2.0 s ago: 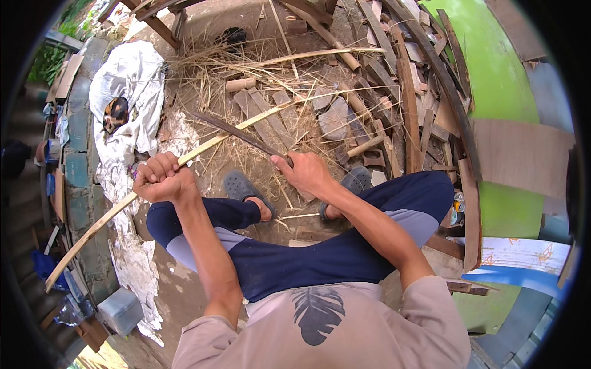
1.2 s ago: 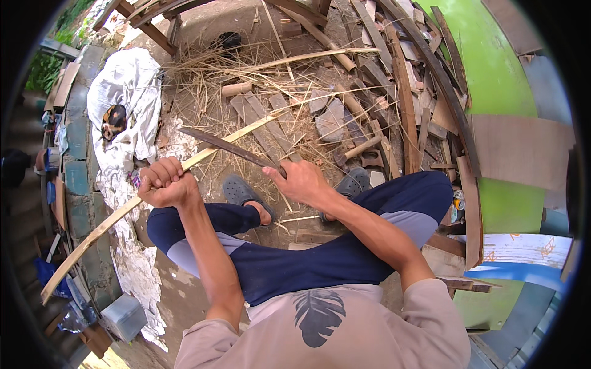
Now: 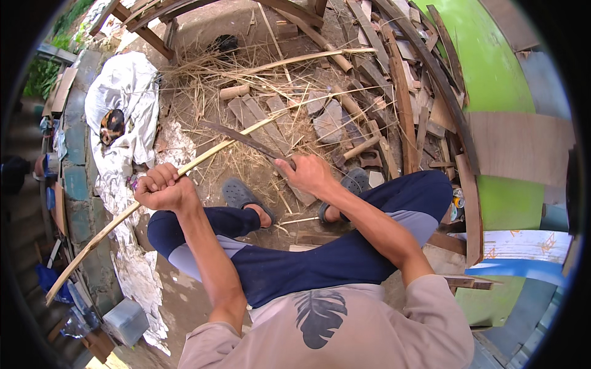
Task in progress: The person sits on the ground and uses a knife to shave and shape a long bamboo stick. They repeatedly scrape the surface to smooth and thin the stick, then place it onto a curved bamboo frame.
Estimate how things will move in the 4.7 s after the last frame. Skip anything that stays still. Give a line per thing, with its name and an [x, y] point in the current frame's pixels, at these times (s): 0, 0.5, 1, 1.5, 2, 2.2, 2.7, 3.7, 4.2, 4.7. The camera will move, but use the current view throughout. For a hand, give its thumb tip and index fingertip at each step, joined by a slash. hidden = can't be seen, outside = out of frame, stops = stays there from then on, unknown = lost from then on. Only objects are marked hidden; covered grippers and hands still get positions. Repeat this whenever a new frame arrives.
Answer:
long bamboo strip: [171, 177] [171, 177] [168, 181] [162, 184] [163, 171] [174, 168] [197, 170] [205, 168] [183, 173] [185, 167]
machete with wooden handle: [257, 145] [249, 152] [266, 138] [286, 134] [333, 138] [335, 116] [348, 82] [401, 78] [289, 104] [263, 132]
left hand: [141, 181]/[153, 192] [138, 182]/[151, 191] [136, 182]/[151, 192] [136, 182]/[150, 193] [111, 206]/[125, 214] [117, 196]/[131, 205] [123, 187]/[136, 199] [131, 179]/[143, 190] [173, 160]/[185, 159] [186, 152]/[211, 155]
right hand: [279, 160]/[299, 169] [275, 164]/[295, 172] [284, 157]/[303, 165] [301, 147]/[319, 159] [335, 138]/[346, 155] [330, 122]/[340, 143] [344, 126]/[353, 125] [375, 112]/[381, 114] [303, 146]/[314, 132] [291, 170]/[300, 159]

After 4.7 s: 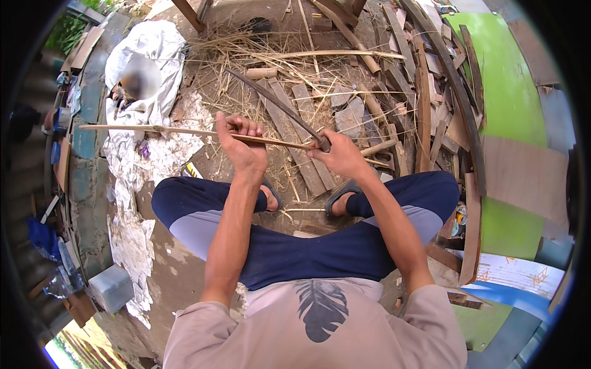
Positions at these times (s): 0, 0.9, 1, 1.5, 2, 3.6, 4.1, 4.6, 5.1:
long bamboo strip: [205, 133] [324, 127] [325, 124] [300, 100] [288, 122] [291, 130] [295, 121] [318, 112] [349, 109]
machete with wooden handle: [288, 113] [335, 90] [342, 84] [326, 89] [284, 146] [316, 109] [327, 87] [359, 76] [391, 73]
left hand: [211, 117]/[235, 125] [270, 152]/[245, 150] [271, 144]/[249, 148] [282, 124]/[286, 140] [276, 137]/[288, 143] [283, 148]/[288, 152] [281, 149]/[287, 151] [295, 149]/[302, 134] [307, 155]/[306, 167]
right hand: [309, 154]/[319, 145] [363, 126]/[369, 117] [369, 119]/[376, 108] [339, 119]/[356, 131] [306, 158]/[328, 162] [337, 120]/[356, 130] [352, 106]/[370, 121] [333, 112]/[342, 114] [356, 103]/[365, 108]

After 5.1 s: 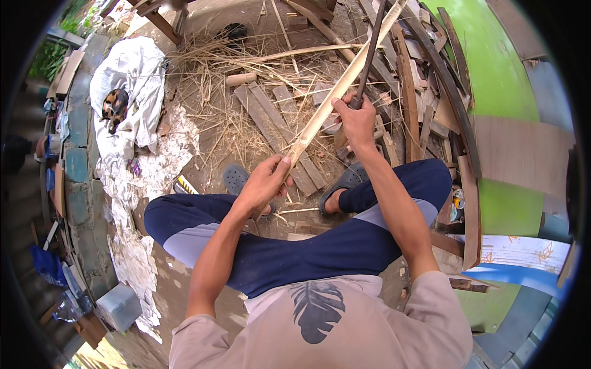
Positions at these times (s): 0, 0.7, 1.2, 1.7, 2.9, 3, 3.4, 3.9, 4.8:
long bamboo strip: [328, 106] [285, 95] [287, 94] [294, 101] [296, 104] [294, 104] [292, 106] [303, 111] [301, 90]
machete with wooden handle: [368, 65] [268, 138] [270, 135] [295, 98] [312, 90] [293, 113] [290, 118] [319, 96] [328, 77]
left hand: [289, 158]/[291, 169] [266, 143]/[277, 154] [270, 139]/[278, 150] [274, 144]/[282, 158] [269, 150]/[278, 167] [269, 150]/[279, 166] [268, 151]/[279, 168] [278, 159]/[285, 177] [270, 147]/[272, 173]
right hand: [334, 99]/[344, 103] [291, 152]/[317, 146] [292, 148]/[318, 143] [312, 121]/[334, 123] [325, 112]/[346, 118] [318, 121]/[341, 124] [316, 124]/[337, 123] [344, 108]/[364, 113] [354, 105]/[369, 119]

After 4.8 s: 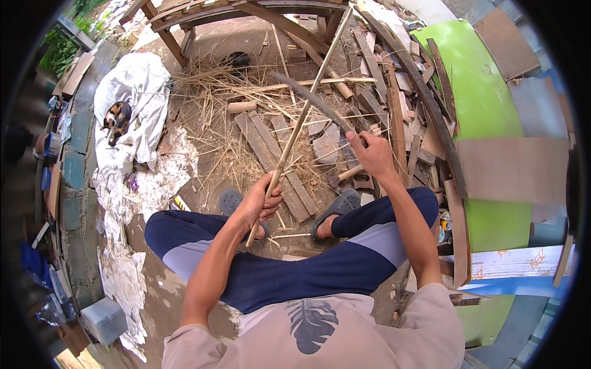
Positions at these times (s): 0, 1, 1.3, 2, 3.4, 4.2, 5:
long bamboo strip: [301, 120] [291, 126] [296, 129] [298, 138] [325, 116] [302, 137] [306, 153]
machete with wooden handle: [325, 109] [280, 164] [297, 138] [310, 122] [427, 94] [332, 117] [332, 117]
left hand: [271, 171]/[272, 195] [268, 169]/[271, 191] [270, 172]/[272, 196] [269, 178]/[269, 202] [268, 184]/[267, 214] [270, 177]/[304, 208] [290, 177]/[302, 197]
right hand: [347, 135]/[360, 148] [303, 169]/[325, 166] [319, 150]/[339, 151] [332, 134]/[348, 139] [423, 98]/[416, 109] [308, 160]/[318, 158] [307, 155]/[318, 153]

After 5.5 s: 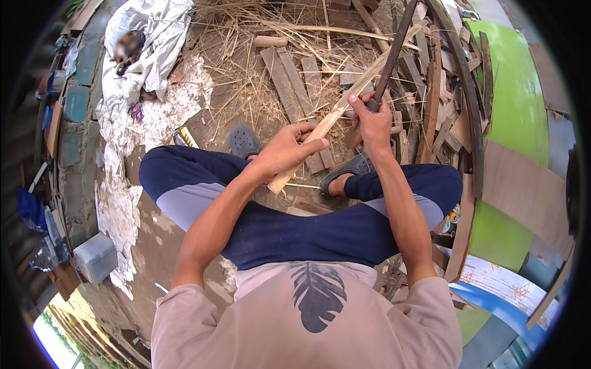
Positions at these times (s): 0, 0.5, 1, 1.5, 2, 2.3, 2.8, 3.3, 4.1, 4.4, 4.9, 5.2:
long bamboo strip: [345, 101] [353, 92] [359, 74] [340, 61] [344, 65] [342, 68] [337, 77] [338, 77] [342, 74] [289, 39] [272, 32] [282, 28]
machete with wooden handle: [388, 69] [386, 69] [369, 67] [368, 68] [290, 107] [290, 109] [298, 104] [318, 91] [458, 81] [437, 90] [337, 120] [335, 107]
left hand: [328, 140]/[325, 135] [318, 146]/[316, 124] [322, 128]/[313, 128] [297, 108]/[298, 114] [310, 127]/[312, 125] [311, 124]/[312, 123] [312, 128]/[314, 125] [309, 130]/[310, 117] [284, 131]/[287, 123] [248, 94]/[229, 94] [218, 70]/[208, 69] [220, 70]/[208, 70]
right hand: [351, 97]/[363, 100] [351, 100]/[362, 102] [339, 103]/[348, 107] [352, 95]/[352, 110] [316, 127]/[331, 129] [317, 123]/[337, 125] [322, 119]/[342, 123] [346, 102]/[363, 113] [450, 81]/[447, 97] [418, 100]/[420, 112] [351, 137]/[354, 130] [337, 128]/[345, 123]

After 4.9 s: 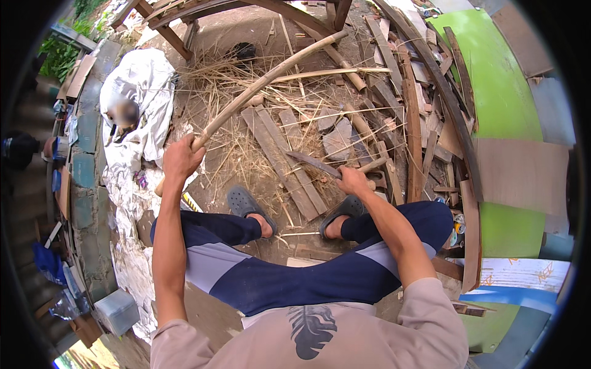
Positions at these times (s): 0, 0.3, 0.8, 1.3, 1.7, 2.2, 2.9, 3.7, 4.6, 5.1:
long bamboo strip: [240, 101] [249, 93] [301, 87] [182, 70] outside outside [239, 1] outside outside [236, 1]
machete with wooden handle: [321, 167] [318, 155] [288, 114] [288, 114] hidden hidden hidden hidden hidden hidden
left hand: [200, 147]/[192, 146] [203, 145]/[193, 147] [212, 169]/[198, 171] [82, 217]/[79, 215] [82, 164]/[93, 177] [154, 62]/[156, 82] [203, 3]/[188, 6] [211, 3]/[190, 8] [215, 6]/[203, 0] [219, 10]/[220, 1]
right hand: [338, 180]/[341, 172] [324, 174]/[331, 166] [335, 88]/[330, 99] outside outside outside outside/[294, 5] outside outside outside

